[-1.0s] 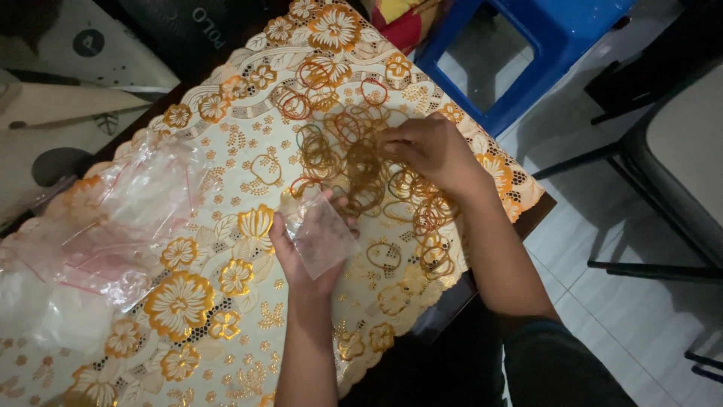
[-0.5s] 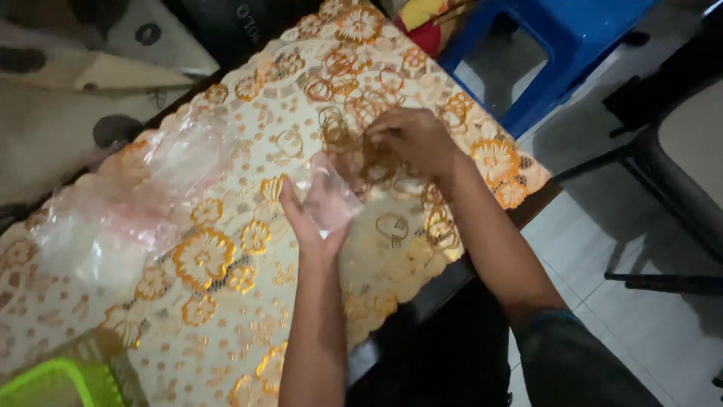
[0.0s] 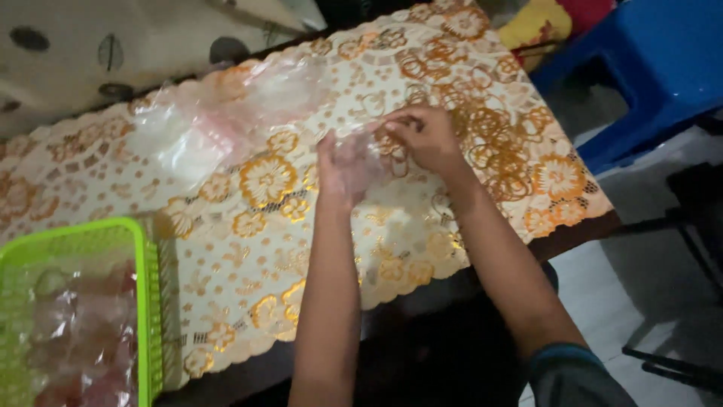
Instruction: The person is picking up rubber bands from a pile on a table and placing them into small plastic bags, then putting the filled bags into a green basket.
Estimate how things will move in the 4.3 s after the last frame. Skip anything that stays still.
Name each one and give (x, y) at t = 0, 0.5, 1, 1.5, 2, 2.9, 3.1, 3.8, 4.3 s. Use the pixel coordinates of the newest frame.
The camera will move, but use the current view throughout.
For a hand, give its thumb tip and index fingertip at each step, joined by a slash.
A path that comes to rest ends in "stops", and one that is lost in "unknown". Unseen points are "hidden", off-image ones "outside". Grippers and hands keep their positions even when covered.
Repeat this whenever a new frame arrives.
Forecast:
small clear plastic bag: (358, 163) (361, 164) (353, 162) (363, 161) (375, 156) (379, 175) (379, 173) (398, 159) (403, 159)
brown rubber band: (387, 131) (396, 130) (387, 156) (403, 147) (398, 134) (396, 166) (393, 168) hidden hidden
left hand: (327, 130)/(361, 133) (341, 130)/(386, 131) (326, 131)/(376, 125) (340, 126)/(390, 128) (386, 145)/(403, 143) (403, 154)/(410, 179) (400, 155)/(407, 180) (384, 138)/(420, 138) (391, 134)/(425, 141)
right hand: (383, 130)/(383, 119) (402, 129)/(401, 114) (394, 153)/(386, 155) (413, 147)/(410, 148) (407, 126)/(403, 132) (395, 187)/(387, 192) (401, 176)/(387, 175) (457, 113)/(452, 106) (458, 135)/(463, 122)

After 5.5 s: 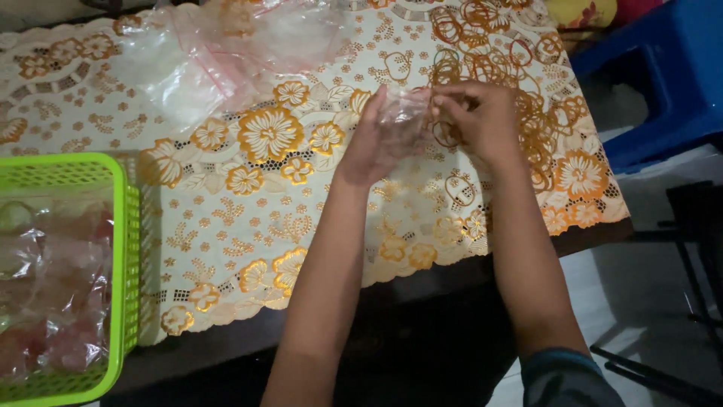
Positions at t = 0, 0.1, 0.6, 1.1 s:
small clear plastic bag: (403, 119) (398, 118) (377, 118) (400, 122)
brown rubber band: (434, 105) (429, 106) (420, 109) (424, 136)
left hand: (383, 84)/(429, 91) (375, 82)/(422, 89) (355, 86)/(404, 80) (378, 93)/(426, 98)
right hand: (437, 105)/(435, 93) (429, 112)/(426, 98) (441, 109)/(426, 99) (426, 137)/(419, 137)

